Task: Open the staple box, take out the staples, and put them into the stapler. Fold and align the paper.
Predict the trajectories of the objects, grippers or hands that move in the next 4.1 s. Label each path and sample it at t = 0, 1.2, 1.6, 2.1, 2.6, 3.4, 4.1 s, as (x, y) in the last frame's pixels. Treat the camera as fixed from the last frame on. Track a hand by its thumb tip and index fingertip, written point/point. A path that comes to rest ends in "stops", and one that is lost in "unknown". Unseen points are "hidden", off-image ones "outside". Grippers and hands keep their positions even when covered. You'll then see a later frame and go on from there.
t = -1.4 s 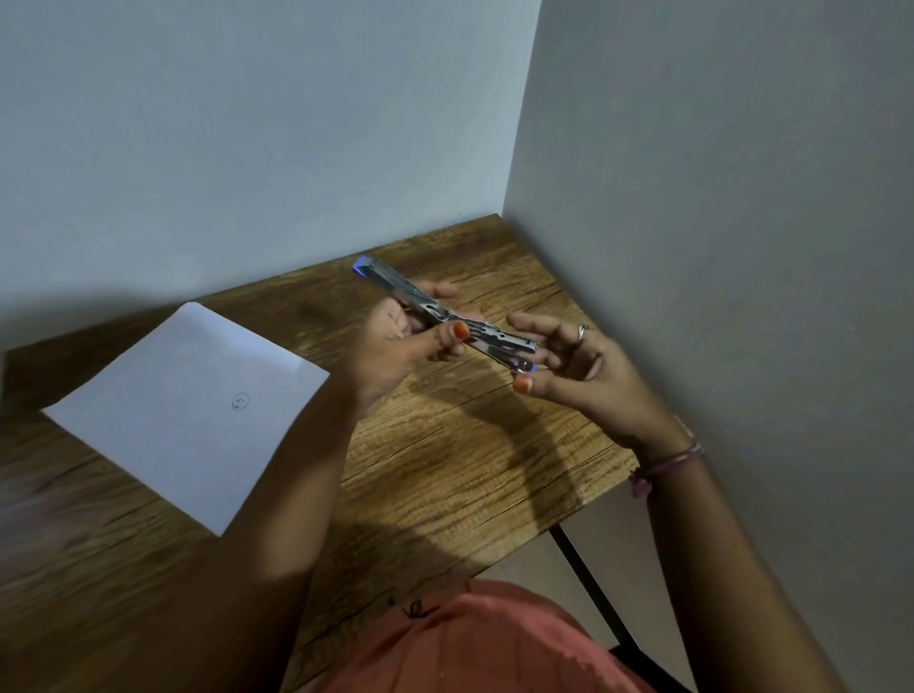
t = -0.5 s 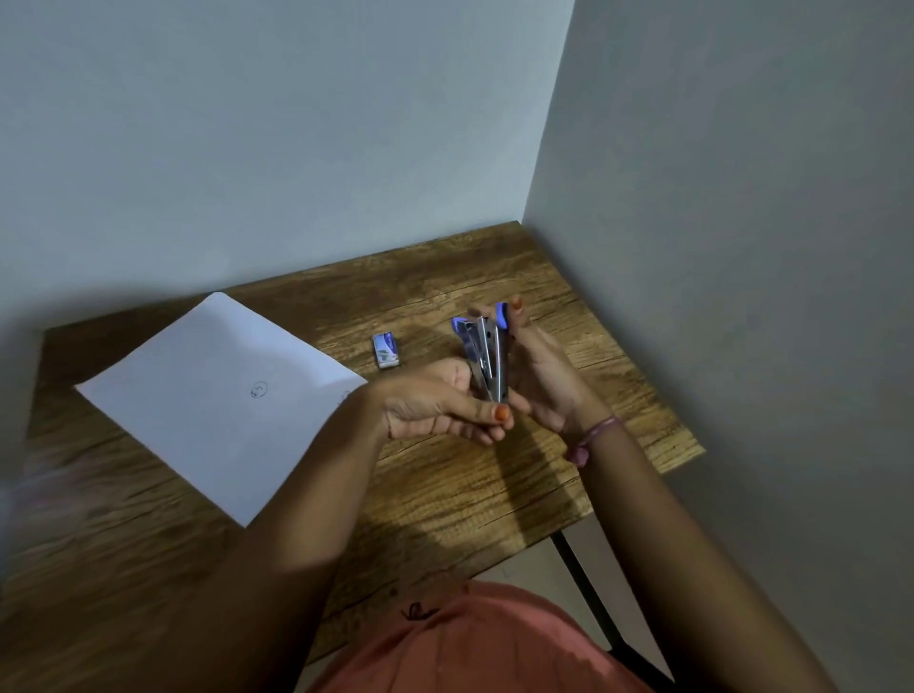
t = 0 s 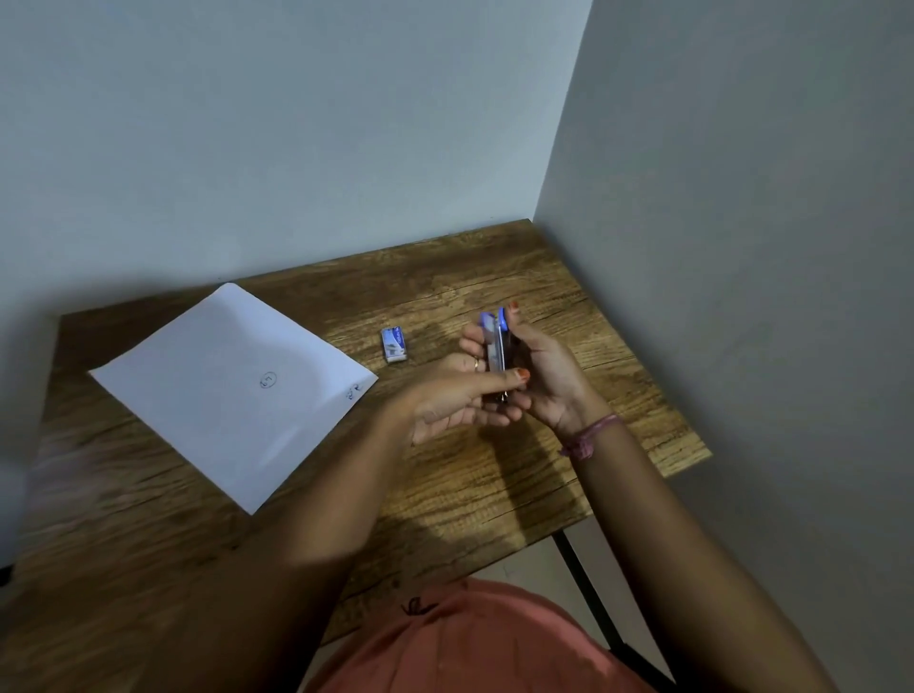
metal stapler with blue tips: (498, 351) (467, 354) (462, 343) (435, 332) (428, 339) (433, 345) (433, 345)
white paper: (237, 389) (237, 389) (237, 389) (237, 389) (249, 391) (286, 420) (260, 350)
left hand: (527, 376)/(528, 383) (487, 366)/(492, 382) (354, 382)/(366, 385) (252, 390)/(260, 396) (269, 426)/(223, 394) (235, 432)/(196, 402) (169, 365)/(174, 368)
right hand: (507, 304)/(469, 324) (466, 342)/(441, 354) (447, 331)/(446, 341) (418, 335)/(442, 333) (419, 346)/(428, 333) (327, 400)/(354, 350) (335, 322)/(319, 316)

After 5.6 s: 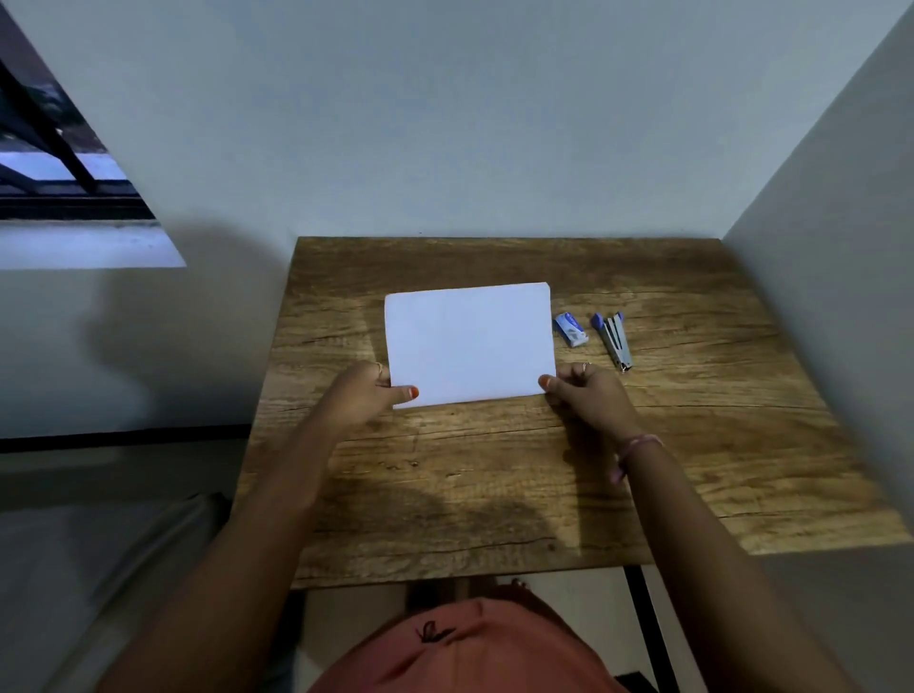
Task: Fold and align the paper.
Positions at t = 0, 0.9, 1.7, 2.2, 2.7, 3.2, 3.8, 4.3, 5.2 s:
white paper: (470, 344) (467, 356) (474, 362) (474, 363) (478, 363) (477, 364) (475, 362) (474, 360) (496, 275)
left hand: (417, 386)/(405, 384) (418, 393)/(403, 393) (442, 410)/(428, 402) (441, 411)/(425, 406) (440, 408)/(411, 397) (435, 423)/(415, 378) (435, 429)/(405, 359) (434, 428)/(404, 359) (456, 331)/(452, 302)
right hand: (544, 380)/(548, 388) (544, 370)/(548, 377) (557, 366)/(563, 359) (519, 382)/(556, 372) (464, 404)/(548, 374) (443, 421)/(548, 373) (564, 372)/(593, 371) (537, 354)/(546, 378) (614, 281)/(607, 286)

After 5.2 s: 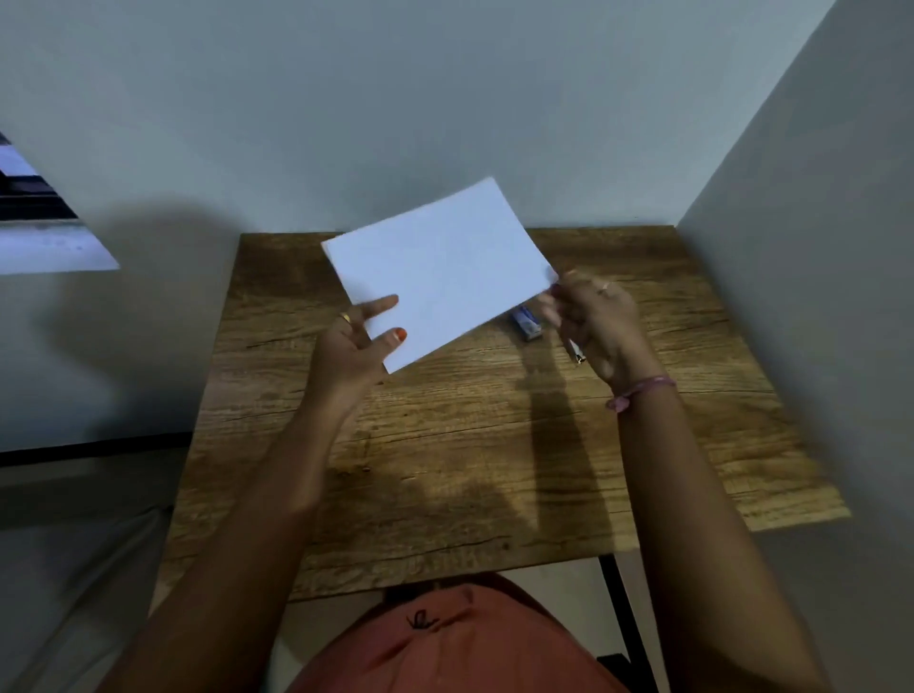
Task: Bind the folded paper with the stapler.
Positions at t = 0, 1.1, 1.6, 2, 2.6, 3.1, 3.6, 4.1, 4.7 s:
metal stapler with blue tips: (574, 347) (623, 311) (607, 307) (611, 297) (591, 293) (590, 282) (584, 288) (576, 294) (618, 272)
white paper: (440, 272) (538, 186) (562, 169) (585, 167) (617, 171) (608, 164) (577, 180) (544, 191) (598, 156)
left hand: (402, 331)/(396, 302) (505, 276)/(496, 231) (533, 263)/(520, 215) (549, 253)/(548, 195) (558, 250)/(572, 189) (623, 262)/(599, 244) (602, 261)/(591, 245) (550, 208)/(557, 202) (547, 192)/(538, 178)
right hand: (561, 275)/(555, 279) (593, 330)/(594, 305) (636, 265)/(573, 275) (624, 254)/(584, 269) (594, 262)/(571, 271) (586, 260)/(561, 265) (573, 262)/(556, 256) (562, 264)/(553, 277) (623, 240)/(589, 254)

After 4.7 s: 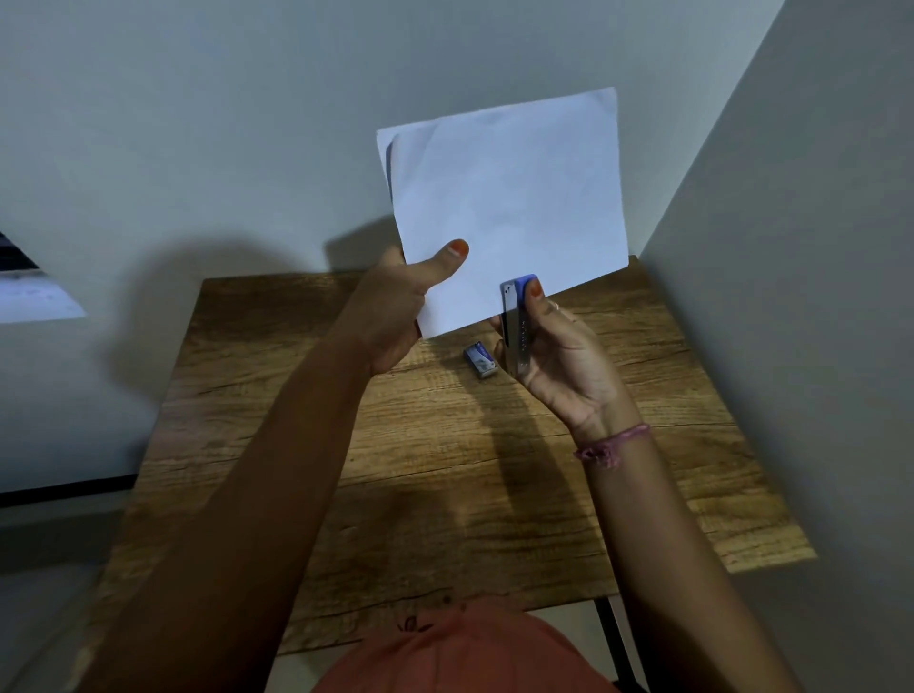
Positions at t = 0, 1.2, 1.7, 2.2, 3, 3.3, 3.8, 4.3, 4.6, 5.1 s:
metal stapler with blue tips: (517, 326) (520, 331) (514, 341) (548, 372) (565, 409) stops
white paper: (508, 207) (522, 210) (512, 213) (474, 220) (498, 312) (502, 290) (497, 342) (502, 346) (504, 369) (525, 389)
left hand: (459, 244)/(457, 228) (537, 297)/(515, 267) (479, 289)/(514, 293) (422, 278)/(426, 266) (438, 282)/(442, 284) (433, 314)/(440, 309) (415, 313)/(438, 306) (441, 308)/(436, 290) (450, 318)/(445, 312) (483, 323)/(486, 322)
right hand: (527, 292)/(505, 302) (512, 300)/(507, 302) (513, 303)/(501, 309) (524, 372)/(531, 362) (540, 313)/(526, 310) (539, 310)/(524, 295) (539, 320)/(532, 320) (555, 317)/(537, 311) (585, 306)/(563, 300) (495, 331)/(486, 324)

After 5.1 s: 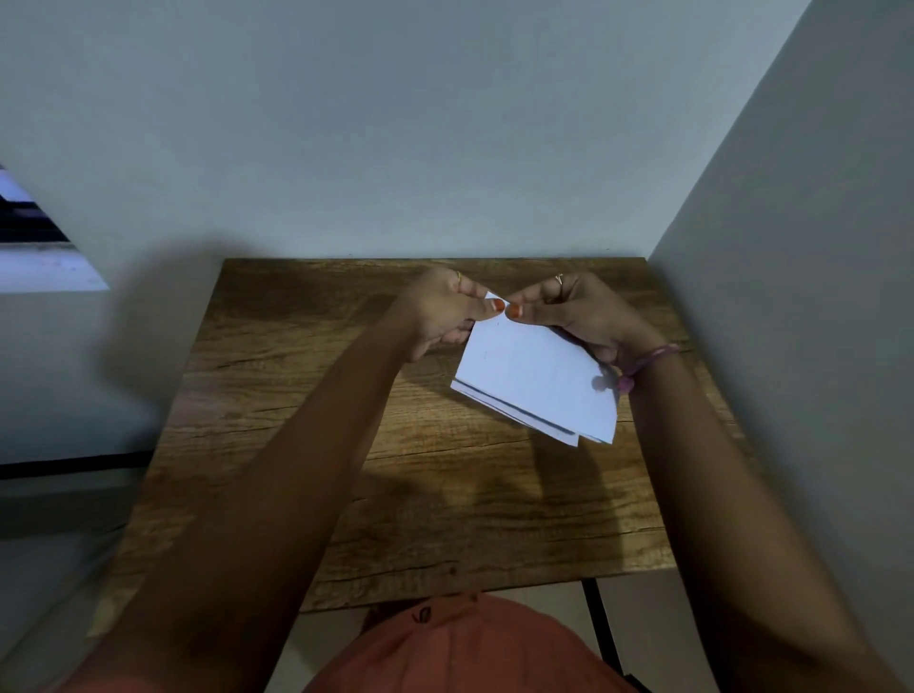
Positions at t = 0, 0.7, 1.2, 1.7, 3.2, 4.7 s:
metal stapler with blue tips: (583, 381) (583, 381) (583, 381) (583, 381) (535, 333) (504, 317)
white paper: (538, 372) (509, 354) (478, 356) (508, 317) (501, 241) (472, 227)
left hand: (501, 306)/(504, 306) (483, 268)/(482, 285) (463, 271)/(468, 278) (408, 240)/(417, 249) (493, 301)/(499, 239) (476, 258)/(488, 248)
right hand: (513, 315)/(504, 309) (520, 311)/(528, 328) (567, 335)/(558, 352) (545, 322)/(543, 331) (534, 304)/(516, 317) (503, 292)/(506, 313)

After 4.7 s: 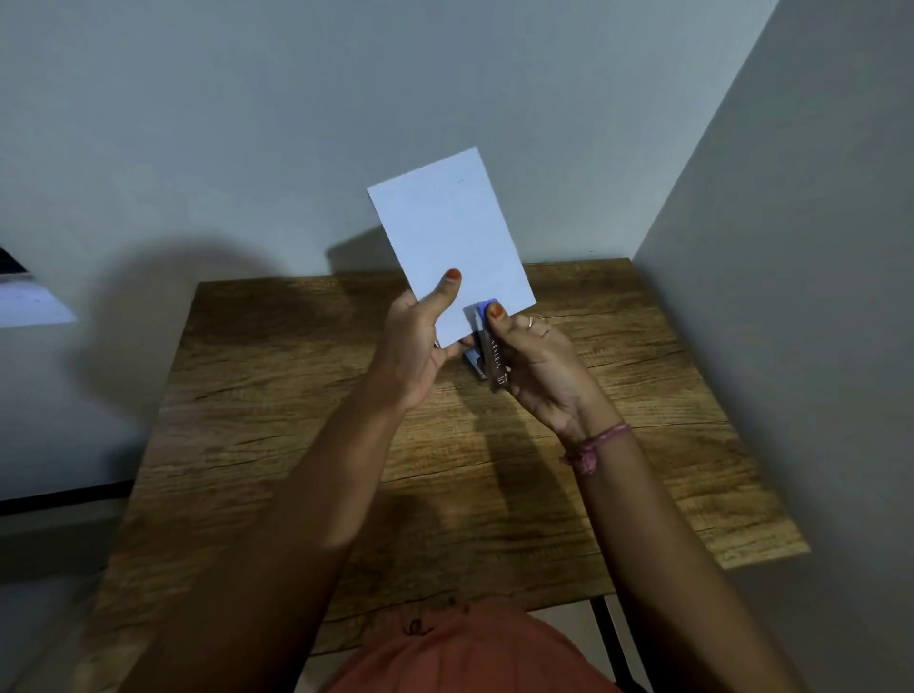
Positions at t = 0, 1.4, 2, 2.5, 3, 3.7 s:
metal stapler with blue tips: (488, 343) (504, 341) (493, 346) (539, 363) (532, 355) (532, 358)
white paper: (451, 244) (456, 231) (432, 262) (380, 332) (397, 376) (394, 375)
left hand: (457, 277)/(469, 266) (519, 309)/(505, 299) (406, 315)/(395, 301) (356, 365)/(345, 360) (373, 396)/(360, 393) (353, 392)/(351, 392)
right hand: (487, 313)/(491, 333) (494, 307)/(489, 307) (481, 311)/(476, 316) (529, 373)/(539, 357) (526, 364)/(545, 350) (517, 393)/(555, 369)

